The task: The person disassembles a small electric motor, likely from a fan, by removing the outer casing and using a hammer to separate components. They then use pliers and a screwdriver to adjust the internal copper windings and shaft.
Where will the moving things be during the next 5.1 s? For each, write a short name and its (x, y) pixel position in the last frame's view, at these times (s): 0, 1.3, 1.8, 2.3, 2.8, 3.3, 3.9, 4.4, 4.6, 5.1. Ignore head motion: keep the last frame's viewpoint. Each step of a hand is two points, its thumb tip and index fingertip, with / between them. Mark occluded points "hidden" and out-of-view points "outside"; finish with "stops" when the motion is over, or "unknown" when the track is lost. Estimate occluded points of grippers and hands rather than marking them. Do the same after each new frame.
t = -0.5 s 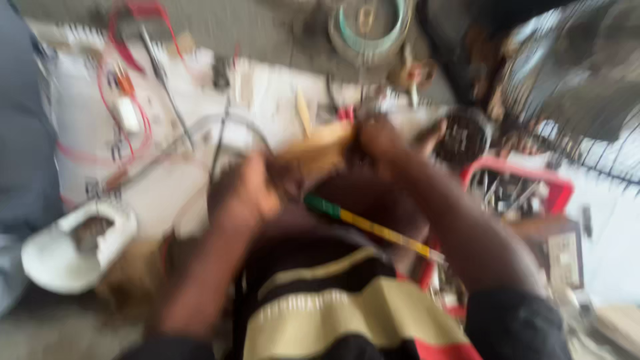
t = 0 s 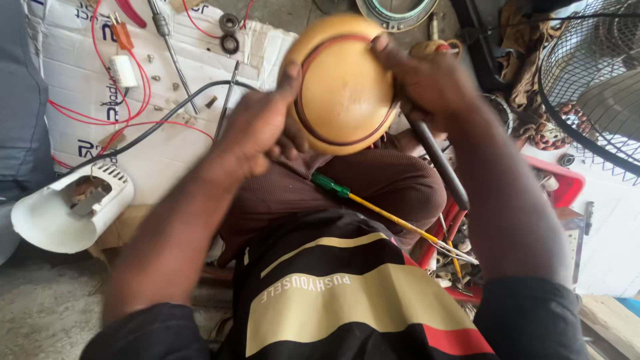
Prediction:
fan motor with tan casing and copper windings: (340, 85) (325, 101) (300, 85) (292, 83) (294, 76) (294, 76) (294, 76) (294, 76) (294, 76) (287, 77)
thin metal punch rod: (227, 102) (227, 102) (227, 102) (227, 102) (162, 52) (175, 3) outside outside outside outside
left hand: (290, 66)/(302, 120) (276, 63)/(286, 109) (264, 94)/(256, 72) (255, 85)/(251, 67) (227, 110)/(221, 113) (215, 72)/(212, 65) (259, 17)/outside (289, 30)/(287, 20) (306, 53)/(309, 40) (306, 65)/(299, 51)
right hand: (378, 47)/(395, 92) (377, 71)/(379, 104) (342, 94)/(345, 65) (320, 101)/(325, 77) (364, 87)/(369, 77) (382, 110)/(381, 104) (371, 107)/(369, 103) (373, 103)/(372, 99) (361, 107)/(370, 95) (351, 119)/(365, 86)

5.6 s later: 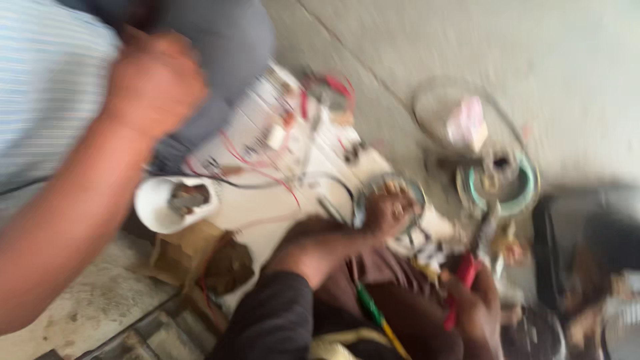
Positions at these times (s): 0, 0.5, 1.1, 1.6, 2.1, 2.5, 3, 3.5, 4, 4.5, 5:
fan motor with tan casing and copper windings: (390, 203) (396, 188) (386, 185) (385, 184) (391, 187) (403, 189) (397, 187) (391, 185) (390, 187) (391, 189) (403, 188)
thin metal punch rod: hidden hidden (451, 184) (457, 185) (477, 193) (528, 180) (509, 184) (481, 195) (471, 196) (485, 202) (514, 216)
red-handled pliers: (470, 262) (475, 259) (458, 269) (461, 272) (462, 269) (462, 269) (463, 269) (466, 268) (456, 210) (473, 217) (513, 245)
left hand: (416, 202)/(411, 195) (426, 208)/(424, 197) (414, 193)/(411, 181) (413, 193)/(416, 183) (417, 205)/(427, 199) (432, 196)/(440, 188) (428, 197)/(430, 193) (420, 201)/(424, 202) (420, 208)/(427, 199) (435, 217)/(438, 205) (457, 212)/(450, 212)
right hand: (441, 264)/(450, 251) (451, 272)/(458, 257) (439, 279)/(444, 272) (445, 277)/(448, 267) (446, 277)/(448, 265) (447, 276)/(449, 264) (448, 277)/(449, 264) (448, 276)/(450, 263) (436, 204)/(446, 207) (452, 211)/(462, 213) (496, 284)/(535, 241)

